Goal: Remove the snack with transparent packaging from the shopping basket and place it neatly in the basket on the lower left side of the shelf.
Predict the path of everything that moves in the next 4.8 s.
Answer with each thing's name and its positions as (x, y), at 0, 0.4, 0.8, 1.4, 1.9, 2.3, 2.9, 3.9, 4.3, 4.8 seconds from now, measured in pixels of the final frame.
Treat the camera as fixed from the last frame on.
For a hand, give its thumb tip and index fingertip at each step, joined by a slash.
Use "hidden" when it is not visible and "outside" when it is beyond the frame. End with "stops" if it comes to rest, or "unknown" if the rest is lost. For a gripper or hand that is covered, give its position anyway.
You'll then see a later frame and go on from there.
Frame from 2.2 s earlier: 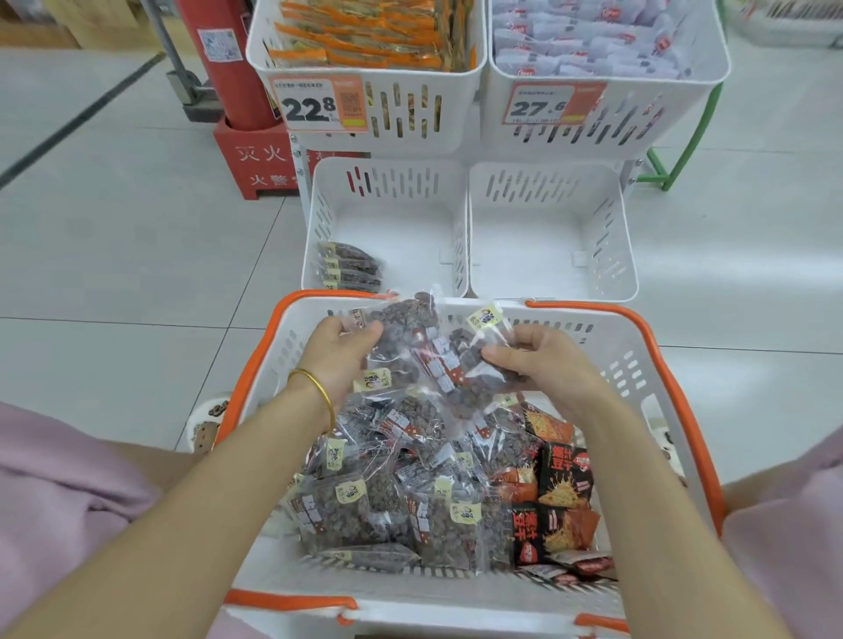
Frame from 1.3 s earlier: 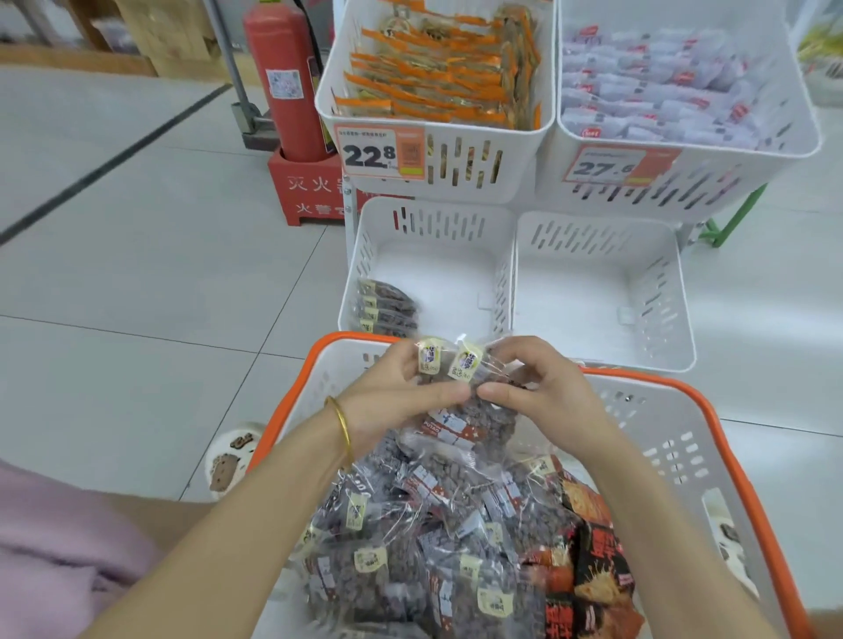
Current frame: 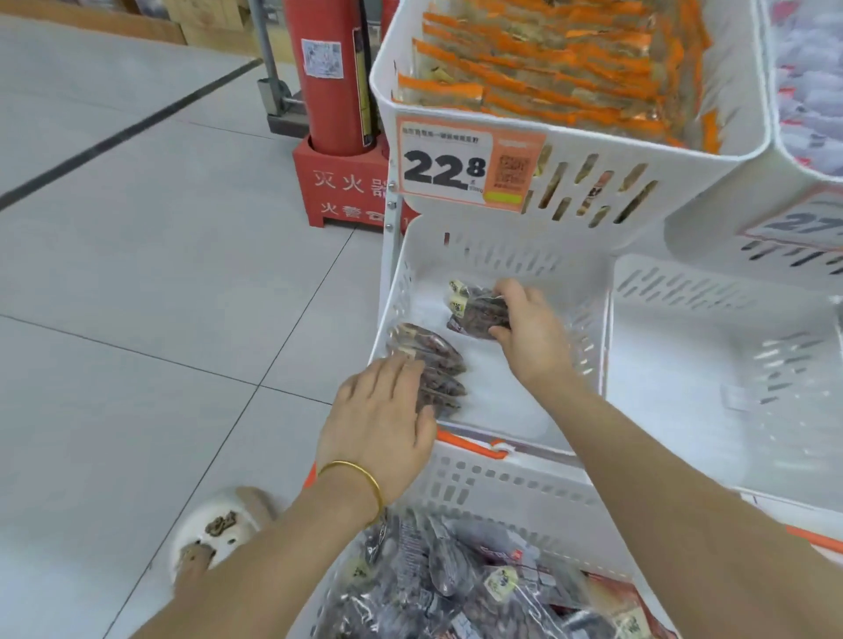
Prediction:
clear packet of dark snacks: (477, 318) (434, 324) stops
clear packet of dark snacks: (479, 304) (437, 310) stops
clear packet of dark snacks: (507, 609) (507, 609) (507, 609) (507, 609) (544, 623) (515, 578) (509, 557) (530, 453) (507, 310) (436, 287)
clear packet of dark snacks: outside outside outside outside outside outside outside (566, 464) (512, 300) (437, 277)
left hand: (426, 406)/(427, 354) (420, 406)/(417, 383) (423, 393)/(421, 349) (429, 460)/(425, 398) outside/(537, 602) outside/(495, 585) (520, 608)/(497, 538) (575, 506)/(532, 392) (435, 383)/(426, 336) (433, 380)/(427, 328)
right hand: (500, 325)/(496, 291) (436, 326)/(445, 310) (475, 323)/(482, 290) (490, 612)/(528, 573) outside outside outside (596, 493)/(590, 408) (527, 317)/(530, 282) (450, 295)/(448, 266)

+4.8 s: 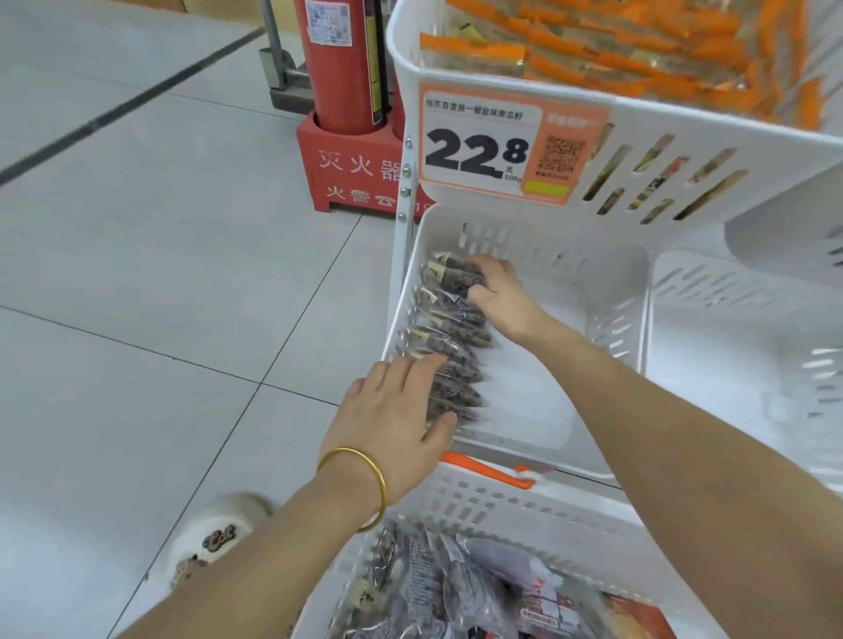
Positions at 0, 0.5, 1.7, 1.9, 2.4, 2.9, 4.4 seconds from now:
clear packet of dark snacks: hidden (492, 638) (465, 634) (423, 613) outside outside outside
clear packet of dark snacks: hidden outside (493, 612) (483, 607) outside outside outside
left hand: (454, 395)/(447, 334) (445, 390)/(427, 338) outside/(428, 562) (423, 614)/(393, 554) outside outside outside/(731, 558)
right hand: (471, 291)/(468, 258) (657, 517)/(631, 447) (579, 613)/(558, 609) outside/(500, 584) outside outside outside

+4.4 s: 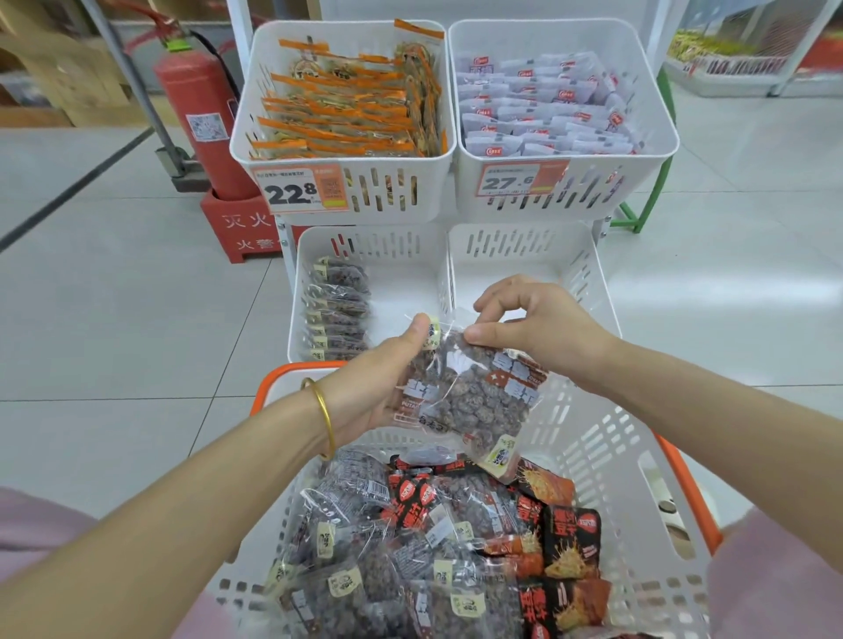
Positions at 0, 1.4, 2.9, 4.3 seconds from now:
clear packet of dark snacks: (421, 375) (397, 313) (392, 354) (392, 354)
clear packet of dark snacks: (485, 399) (419, 314) (392, 344) (392, 344)
pair of clear snack packets: (353, 477) (353, 477) (353, 477) (426, 400)
left hand: (433, 303)/(428, 333) (409, 329)/(386, 278) (309, 369)/(309, 341) (418, 404)/(387, 360)
right hand: (459, 334)/(478, 336) (414, 317)/(409, 283) (346, 489)/(341, 446) (442, 402)/(461, 357)

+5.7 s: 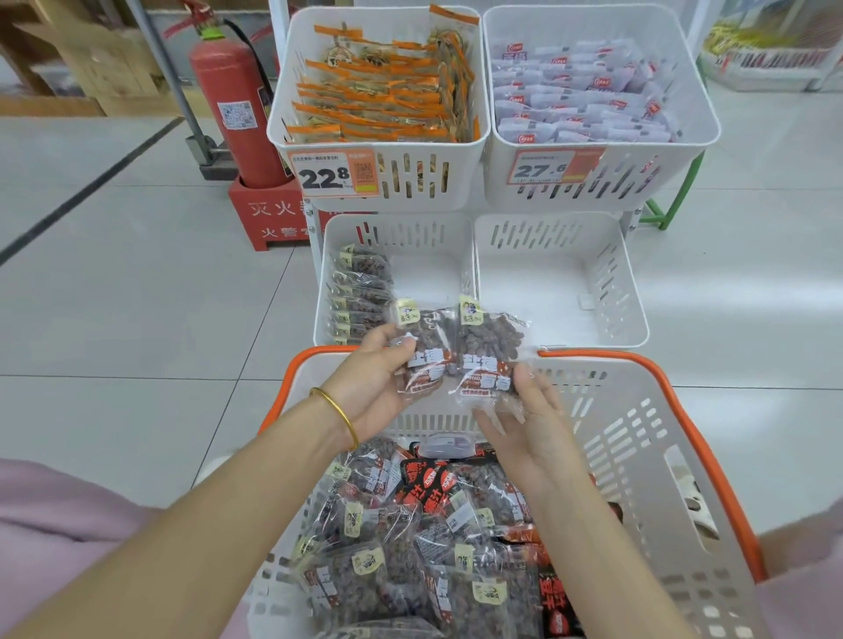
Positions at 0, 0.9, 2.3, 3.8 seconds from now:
pair of clear snack packets: (458, 350) (436, 316) (422, 311) (422, 311)
purple and white snack packet: (445, 447) (445, 447) (438, 445) (486, 369)
left hand: (419, 340)/(423, 328) (440, 331)/(417, 277) (371, 344)/(361, 323) (472, 363)/(468, 357)
right hand: (506, 365)/(512, 369) (457, 326)/(446, 279) (465, 445)/(455, 441) (499, 315)/(506, 345)

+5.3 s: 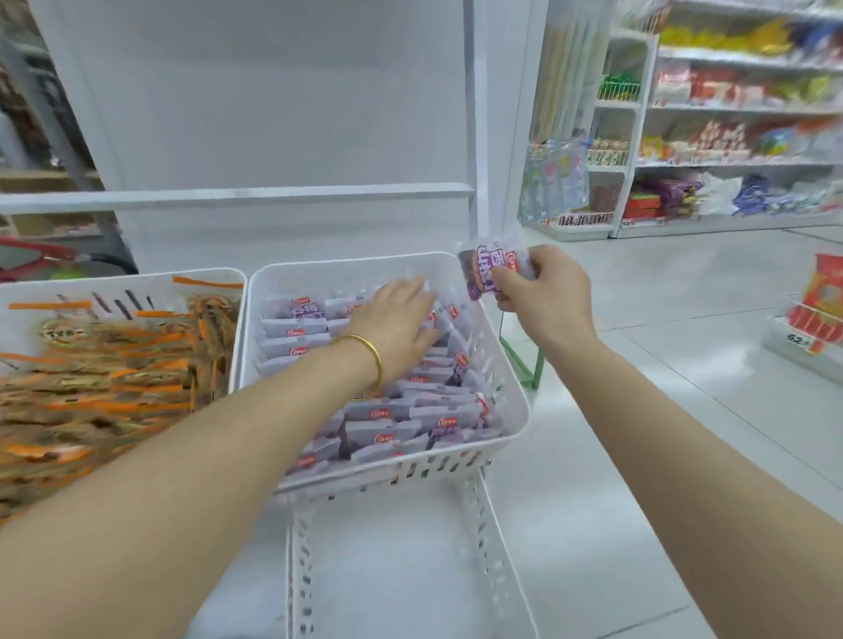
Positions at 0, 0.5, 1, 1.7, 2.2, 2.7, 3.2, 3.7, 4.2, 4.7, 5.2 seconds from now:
purple and white snack packet: (495, 265) (450, 257) (449, 281) (437, 280) (437, 277) (434, 283) (434, 283) (434, 283) (429, 281) (434, 285) (434, 285)
left hand: (433, 320)/(433, 280) (430, 322)/(432, 312) (427, 325)/(438, 308) (427, 310)/(420, 279) (423, 314)/(419, 276) (407, 310)/(398, 272) (401, 318)/(394, 281) (401, 319)/(394, 282) (400, 317)/(392, 280) (400, 320)/(390, 282) (385, 306)/(387, 272)
right hand: (494, 268)/(506, 278) (458, 253)/(468, 249) (468, 270)/(470, 266) (442, 265)/(450, 266) (459, 302)/(445, 271) (452, 298)/(433, 251) (455, 289)/(431, 270) (421, 324)/(439, 309) (438, 292)/(443, 296) (423, 296)/(430, 266) (445, 279)/(452, 251)

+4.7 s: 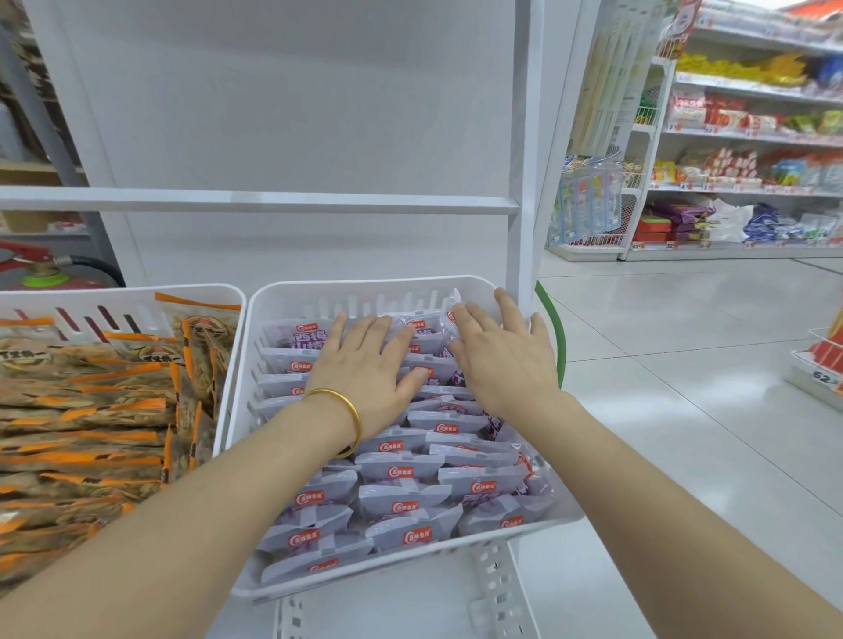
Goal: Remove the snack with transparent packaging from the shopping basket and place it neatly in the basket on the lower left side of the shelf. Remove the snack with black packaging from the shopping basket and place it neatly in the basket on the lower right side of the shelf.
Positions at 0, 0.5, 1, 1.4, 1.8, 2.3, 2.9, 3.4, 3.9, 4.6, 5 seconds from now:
left hand: (423, 362)/(411, 314) (408, 348)/(410, 303) outside unknown
right hand: (451, 333)/(459, 296) (486, 318)/(491, 283) outside outside outside unknown

